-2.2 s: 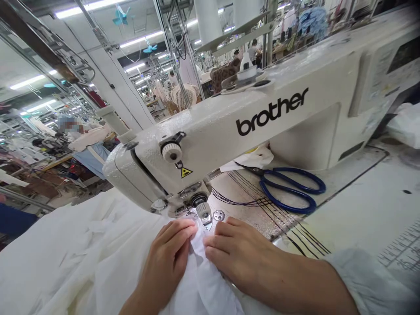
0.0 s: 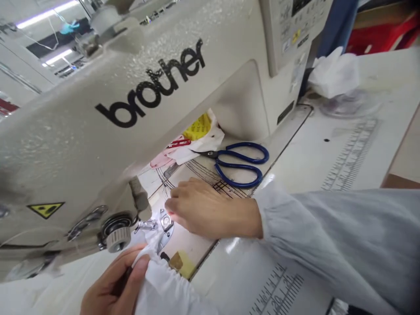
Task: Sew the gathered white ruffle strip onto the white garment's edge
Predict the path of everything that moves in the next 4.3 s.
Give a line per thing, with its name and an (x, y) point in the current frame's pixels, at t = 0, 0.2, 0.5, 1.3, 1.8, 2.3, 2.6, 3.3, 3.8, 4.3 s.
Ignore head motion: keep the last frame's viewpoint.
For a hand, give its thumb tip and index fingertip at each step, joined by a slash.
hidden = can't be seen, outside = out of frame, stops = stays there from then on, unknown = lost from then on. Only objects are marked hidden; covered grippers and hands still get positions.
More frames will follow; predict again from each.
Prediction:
white garment: hidden (44, 295) outside outside outside outside outside outside outside outside
gathered white ruffle strip: hidden (172, 284) (180, 286) (170, 279) (174, 285) (174, 290) (173, 293) (180, 285) (182, 281) (197, 291)
right hand: (175, 213)/(177, 214) (184, 241)/(188, 246) (177, 254)/(183, 255) (175, 259)/(179, 259) (172, 255)/(170, 248) (179, 247)/(170, 248) (182, 248)/(174, 249) (163, 218)/(173, 218) (173, 222)/(176, 224) (185, 274)/(163, 285)

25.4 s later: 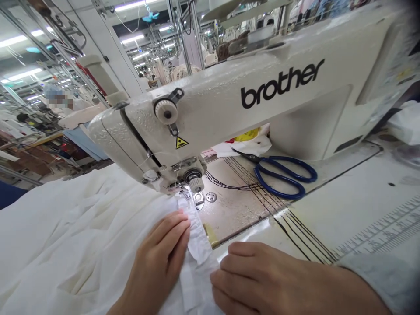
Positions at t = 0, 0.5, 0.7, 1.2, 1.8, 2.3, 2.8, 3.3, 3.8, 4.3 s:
white garment: (79, 241) (83, 239) (86, 236) (77, 233) (76, 230) (73, 239) (70, 234) (67, 228) (78, 224) (76, 223)
gathered white ruffle strip: (199, 245) (199, 244) (199, 243) (196, 246) (193, 246) (196, 257) (192, 254) (192, 245) stops
left hand: (187, 235)/(195, 226) (182, 235)/(193, 223) (181, 236)/(194, 224) (180, 218)/(191, 209) (178, 205)/(186, 201) (188, 234)/(196, 227) (182, 219)/(190, 214) (177, 217)/(189, 211) (183, 217)/(193, 212) (183, 211)/(191, 210)
right hand: (228, 304)/(222, 301) (222, 313)/(225, 306) (228, 308)/(228, 308) (218, 271)/(226, 280) (208, 246)/(216, 256) (208, 245)/(209, 252) (200, 233)/(208, 242) (197, 229)/(204, 237) (206, 244)/(196, 243) (206, 237)/(200, 240)

